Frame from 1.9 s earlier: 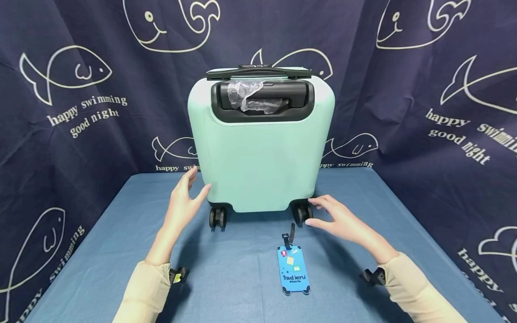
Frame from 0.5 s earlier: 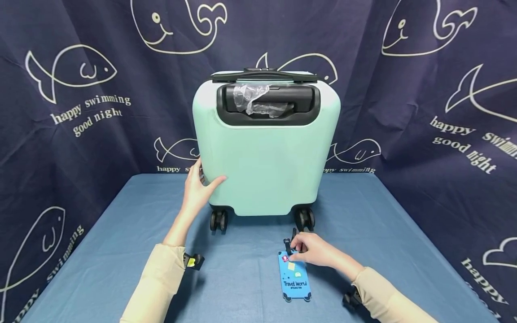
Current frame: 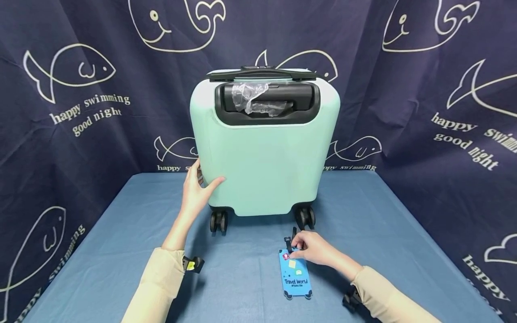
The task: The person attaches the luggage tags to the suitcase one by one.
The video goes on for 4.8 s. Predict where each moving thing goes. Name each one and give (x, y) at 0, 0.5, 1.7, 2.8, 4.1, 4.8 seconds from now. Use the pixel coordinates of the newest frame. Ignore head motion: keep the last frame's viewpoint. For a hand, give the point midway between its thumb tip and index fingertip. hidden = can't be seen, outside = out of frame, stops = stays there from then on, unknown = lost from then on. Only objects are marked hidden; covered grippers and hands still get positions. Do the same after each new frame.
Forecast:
blue luggage tag with black strap: (295, 274) (295, 274) (293, 271) (300, 257) (311, 230) (313, 208)
right hand: (297, 254) (299, 250) (302, 248) (304, 236) (315, 206) (319, 186)

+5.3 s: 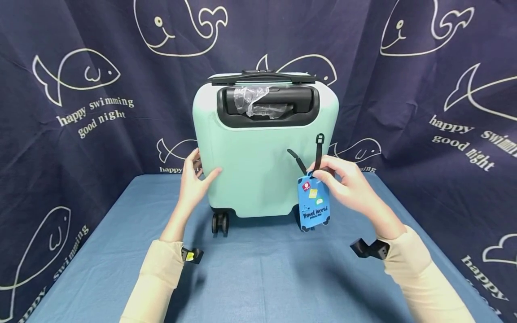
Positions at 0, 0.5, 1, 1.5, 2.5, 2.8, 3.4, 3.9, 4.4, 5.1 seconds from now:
blue luggage tag with black strap: (313, 202) (316, 182) (316, 170) (315, 156) (303, 125) (298, 115) (295, 108) (292, 106) (292, 102) (286, 97)
right hand: (318, 174) (326, 155) (328, 142) (326, 125) (311, 92) (306, 81) (296, 73) (284, 76) (279, 76) (278, 71)

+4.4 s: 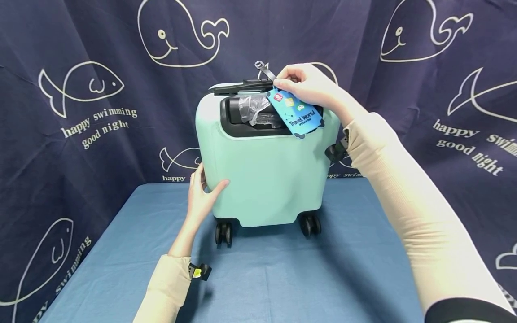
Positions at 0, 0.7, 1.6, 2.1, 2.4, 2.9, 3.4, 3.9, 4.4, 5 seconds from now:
blue luggage tag with black strap: (295, 109) (288, 105) (286, 100) (286, 101) stops

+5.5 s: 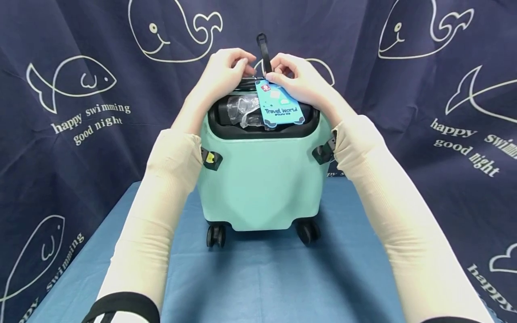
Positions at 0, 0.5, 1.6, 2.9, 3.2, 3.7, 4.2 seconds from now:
left hand: (255, 59) (270, 68) (265, 79) (264, 74) (263, 70) (268, 68) (263, 64)

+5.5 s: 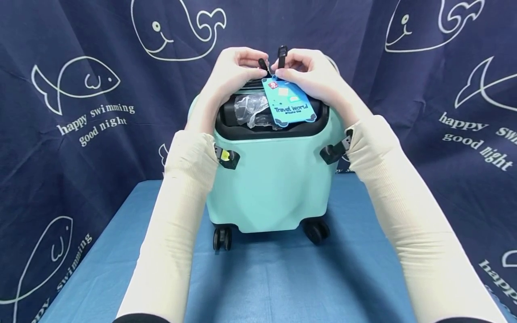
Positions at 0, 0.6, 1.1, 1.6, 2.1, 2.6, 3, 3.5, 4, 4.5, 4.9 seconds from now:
right hand: (284, 72) (285, 71) (283, 67) (282, 68) (284, 65) (289, 57) (286, 54) (287, 53) (285, 55) stops

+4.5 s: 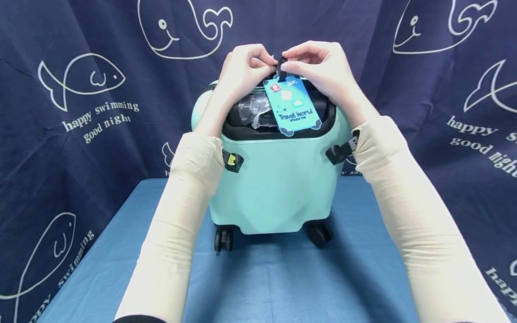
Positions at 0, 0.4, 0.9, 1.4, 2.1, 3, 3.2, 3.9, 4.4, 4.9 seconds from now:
blue luggage tag with black strap: (291, 106) (292, 103) (297, 96) (293, 101) (293, 101) (290, 102) (289, 102) (288, 103) (285, 102) (282, 101)

